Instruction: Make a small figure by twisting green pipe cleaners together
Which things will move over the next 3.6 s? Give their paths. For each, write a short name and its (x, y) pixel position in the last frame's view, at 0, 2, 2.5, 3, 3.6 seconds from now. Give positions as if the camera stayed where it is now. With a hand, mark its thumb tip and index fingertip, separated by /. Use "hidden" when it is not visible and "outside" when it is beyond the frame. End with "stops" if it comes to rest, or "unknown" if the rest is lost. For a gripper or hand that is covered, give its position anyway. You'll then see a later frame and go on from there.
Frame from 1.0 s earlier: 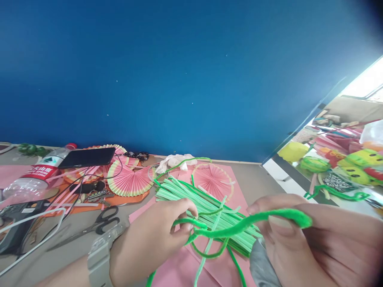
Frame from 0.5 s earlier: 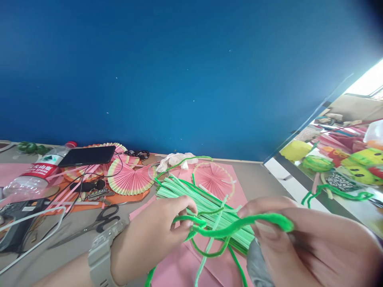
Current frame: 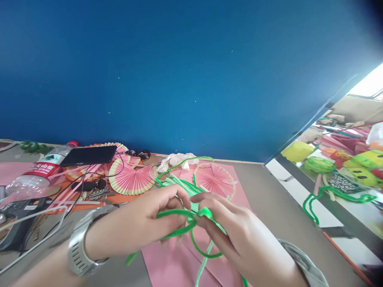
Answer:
bright green pipe cleaner figure: (190, 218) (204, 217) (196, 189) (183, 173) (181, 171)
left hand: (189, 215)/(193, 213) (207, 222)/(205, 238) (162, 183)/(157, 195) (140, 170)/(138, 170) (137, 162)/(133, 170)
right hand: (202, 214)/(196, 218) (232, 209)/(242, 224) unknown

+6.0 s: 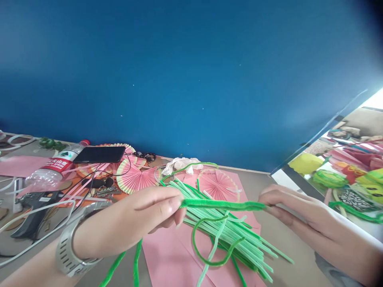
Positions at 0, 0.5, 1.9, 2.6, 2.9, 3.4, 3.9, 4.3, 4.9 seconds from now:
bright green pipe cleaner figure: (200, 204) (199, 212) (206, 242) (204, 227) (204, 224) (218, 244) (199, 207) (203, 210) (208, 217)
left hand: (175, 199)/(168, 224) (191, 204)/(181, 233) (205, 247)/(190, 264) (198, 215)/(184, 243) (200, 215)/(190, 240) (197, 234)/(205, 237) (193, 202)/(190, 218) (197, 206)/(194, 226) (205, 221)/(208, 247)
right hand: (268, 208)/(258, 205) (215, 225)/(205, 222) (209, 228)/(210, 231) (208, 227)/(205, 220) (211, 221)/(209, 228) (211, 220)/(218, 243) (214, 219)/(216, 195) (211, 223)/(202, 215) (211, 227)/(207, 212)

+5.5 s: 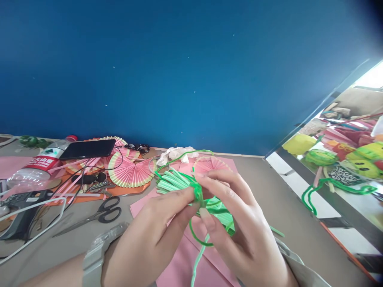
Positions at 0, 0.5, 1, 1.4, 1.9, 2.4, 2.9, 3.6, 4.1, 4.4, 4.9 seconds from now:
bright green pipe cleaner figure: (197, 193) (193, 197) (197, 205) (200, 206) (206, 232) (204, 223) (194, 220) (206, 221) (204, 225) (200, 217) (202, 197)
left hand: (196, 206)/(211, 207) (185, 203)/(189, 208) (190, 208)/(196, 209) (196, 215)/(198, 221) (194, 218)/(193, 234) unknown
right hand: (204, 209)/(195, 178) (199, 210)/(186, 187) (201, 209)/(201, 211) (203, 209)/(210, 215) (215, 233)/(221, 244) (209, 214)/(220, 230) (208, 216)/(204, 230) (216, 216)/(218, 231) (213, 224)/(215, 227) (206, 203)/(207, 229) (208, 190)/(199, 206)

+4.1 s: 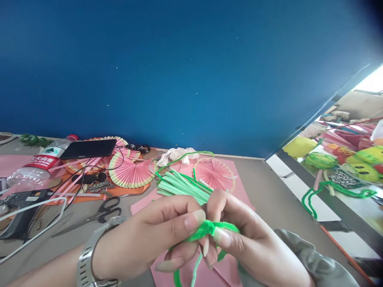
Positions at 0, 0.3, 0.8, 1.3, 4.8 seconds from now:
bright green pipe cleaner figure: (207, 228) (203, 219) (204, 199) (197, 197) (177, 163)
left hand: (200, 211)/(193, 240) (200, 202)/(186, 227) (194, 193)/(194, 208) (192, 188)/(191, 204) (177, 173)/(182, 175)
right hand: (217, 227)/(219, 230) (209, 206)/(210, 232) (210, 192)/(201, 208) (196, 206)/(199, 222) (203, 152)/(186, 154)

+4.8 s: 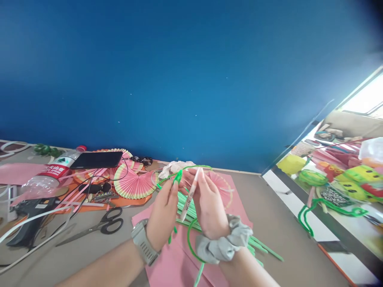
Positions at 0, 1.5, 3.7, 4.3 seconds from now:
bright green pipe cleaner figure: (178, 177) (184, 180) (181, 181) (168, 175)
slim white pen-like tool: (190, 195) hidden (181, 189) hidden
left hand: (178, 186)/(182, 188) (181, 187)/(188, 185) (179, 189)/(182, 184) (171, 180)/(178, 186)

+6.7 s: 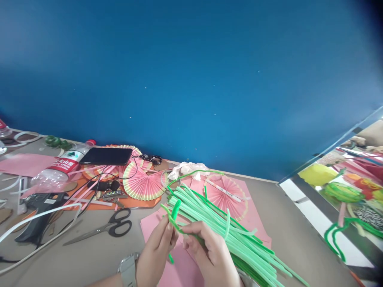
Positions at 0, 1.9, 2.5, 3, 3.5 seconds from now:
bright green pipe cleaner figure: (175, 211) hidden (201, 250) outside (203, 232)
curved dark green pipe cleaner: (183, 232) (182, 254) (224, 284) (191, 262) (186, 271)
right hand: (188, 235)/(181, 232) (189, 237)/(193, 244) (197, 256)/(196, 256) outside (192, 228)/(195, 243)

